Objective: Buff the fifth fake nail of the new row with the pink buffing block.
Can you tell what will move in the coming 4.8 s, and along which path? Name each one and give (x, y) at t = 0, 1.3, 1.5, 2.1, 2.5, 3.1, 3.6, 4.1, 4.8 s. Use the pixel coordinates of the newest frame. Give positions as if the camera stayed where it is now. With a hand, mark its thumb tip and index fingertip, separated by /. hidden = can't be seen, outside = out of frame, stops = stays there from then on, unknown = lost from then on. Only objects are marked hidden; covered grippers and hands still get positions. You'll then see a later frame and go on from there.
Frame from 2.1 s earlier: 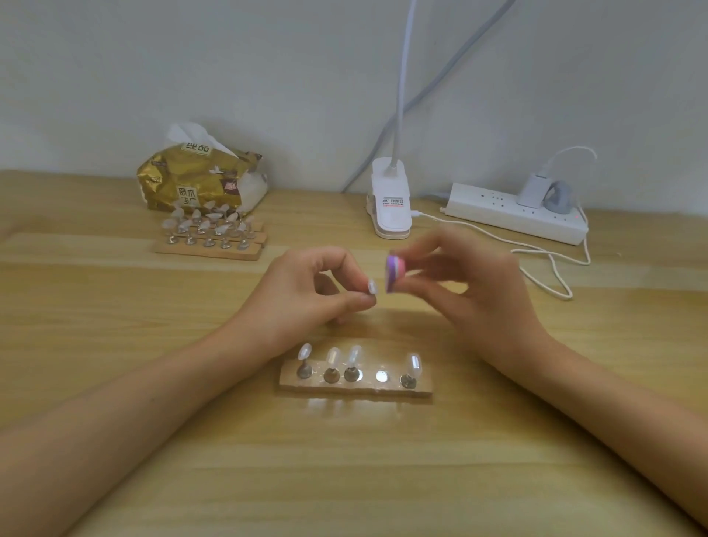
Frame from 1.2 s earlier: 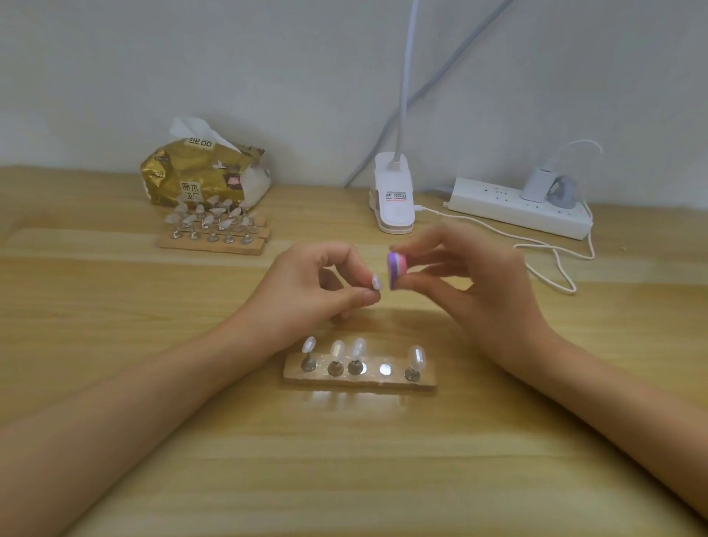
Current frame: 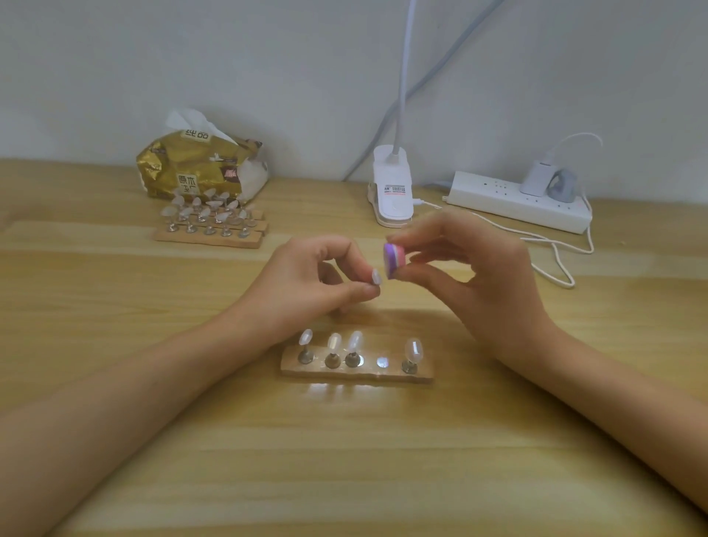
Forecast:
pink and purple buffing block: (394, 259) (391, 265) (390, 271) (382, 278) (381, 274) (392, 261) (394, 259) (386, 269) (384, 268)
right hand: (392, 272)/(394, 254) (392, 270)/(388, 255) (392, 274)/(390, 261) (385, 281)/(388, 269) (384, 277)/(388, 262) (391, 272)/(390, 255) (390, 274)/(394, 259) (388, 278)/(388, 265) (385, 275)/(385, 262)

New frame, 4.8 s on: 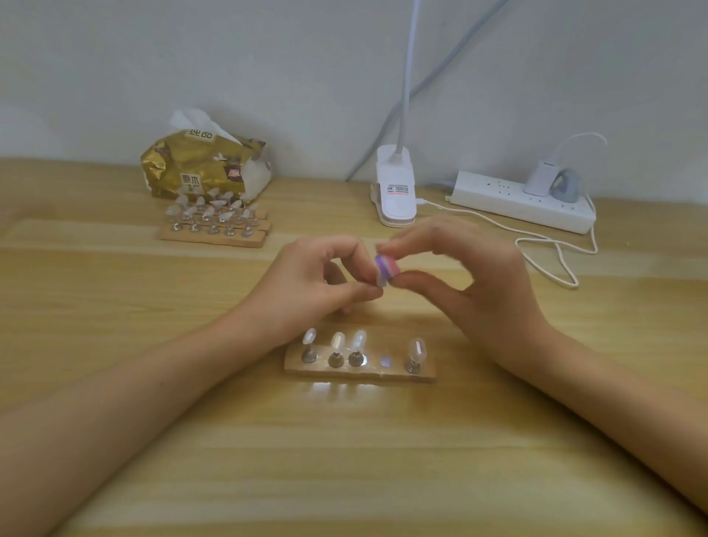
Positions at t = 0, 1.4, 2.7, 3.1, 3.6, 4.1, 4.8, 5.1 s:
pink and purple buffing block: (387, 268) (403, 254) (406, 249) (398, 270) (401, 255) (391, 269) (392, 272) (397, 270)
fake nail on metal stand: (381, 282) (380, 264) (385, 276) stops
left hand: (380, 296)/(371, 292) (381, 273)/(380, 267) (382, 286)/(377, 284) (381, 287)/(373, 285) (380, 288)/(374, 285) stops
right hand: (389, 275)/(389, 262) (403, 262)/(402, 238) (402, 265)/(409, 248) (398, 276)/(403, 257) (398, 273)/(405, 254) (397, 279)/(400, 258) (396, 277)/(398, 259) (401, 275)/(398, 257)

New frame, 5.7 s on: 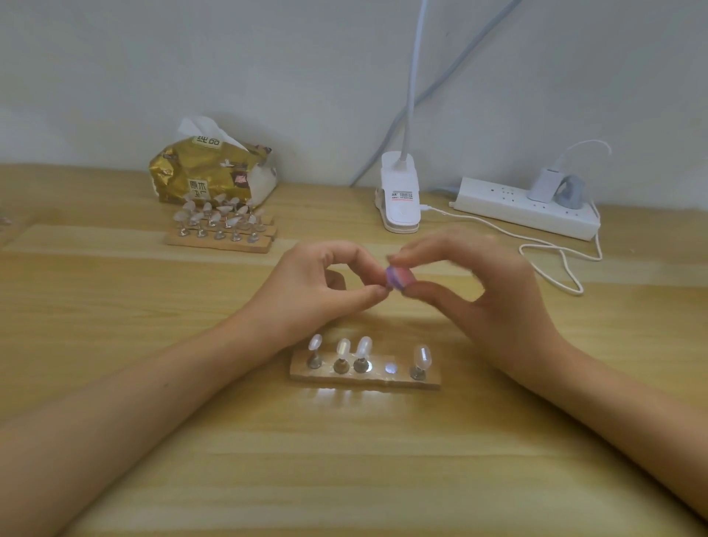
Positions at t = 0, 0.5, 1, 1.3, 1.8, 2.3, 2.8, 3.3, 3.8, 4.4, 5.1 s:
pink and purple buffing block: (399, 278) (404, 275) (409, 265) (404, 264) (397, 275) (398, 269) (398, 266) (393, 268) (392, 278) (391, 271) (426, 291)
left hand: (385, 294)/(379, 292) (387, 284)/(389, 276) (389, 292)/(382, 281) (385, 288)/(377, 277) (385, 287)/(374, 281) (385, 291)/(373, 286) (383, 292)/(374, 287) (387, 291)/(373, 286) (393, 285)/(373, 279) (390, 287)/(372, 278) (400, 298)/(405, 290)
right hand: (402, 279)/(399, 264) (403, 288)/(409, 263) (413, 273)/(413, 248) (412, 271)/(405, 243) (403, 280)/(402, 255) (400, 280)/(400, 253) (399, 277)/(397, 253) (394, 277)/(392, 253) (394, 287)/(394, 267) (393, 282)/(394, 260) (410, 293)/(396, 280)

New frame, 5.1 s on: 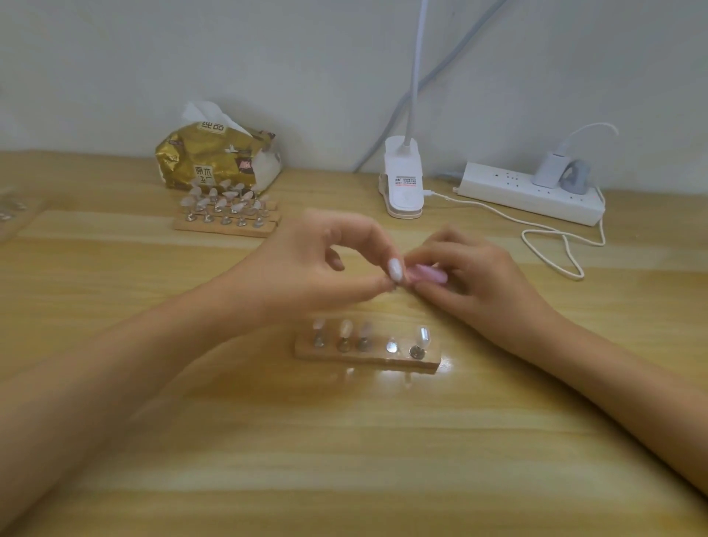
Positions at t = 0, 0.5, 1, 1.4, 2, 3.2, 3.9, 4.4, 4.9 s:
pink and purple buffing block: (427, 275) (421, 279) (419, 277) (419, 277) (397, 239) (390, 248) (401, 246) stops
fake nail on metal stand: (395, 275) (393, 340) stops
fake nail on metal stand: (420, 343) (420, 343) (420, 345) (425, 349) (373, 265) (377, 272) stops
left hand: (401, 280)/(405, 272) (392, 352)/(396, 345) (435, 356)/(428, 339) (428, 350)/(422, 349) (377, 271)/(374, 267) (376, 274)/(377, 276) stops
right hand: (412, 276)/(398, 264) (409, 282)/(393, 272) (407, 283)/(401, 275) (406, 281)/(402, 273) (396, 246)/(398, 232) (387, 256)/(390, 243) (400, 255)/(401, 244) (393, 261)/(396, 250) (395, 263)/(401, 253)

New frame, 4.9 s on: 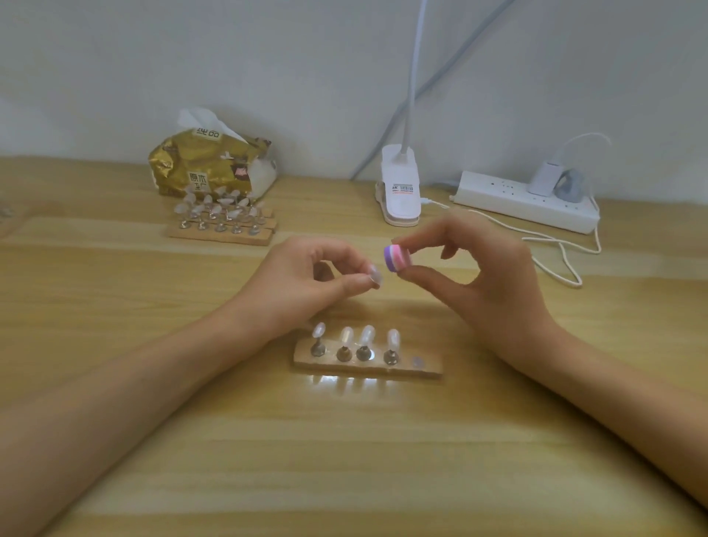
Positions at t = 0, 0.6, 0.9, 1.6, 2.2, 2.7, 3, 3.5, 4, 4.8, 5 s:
pink and purple buffing block: (397, 258) (388, 272) (399, 267) (395, 270) (388, 265) (390, 264) (382, 282) (383, 273) (395, 266) (400, 265) (402, 262)

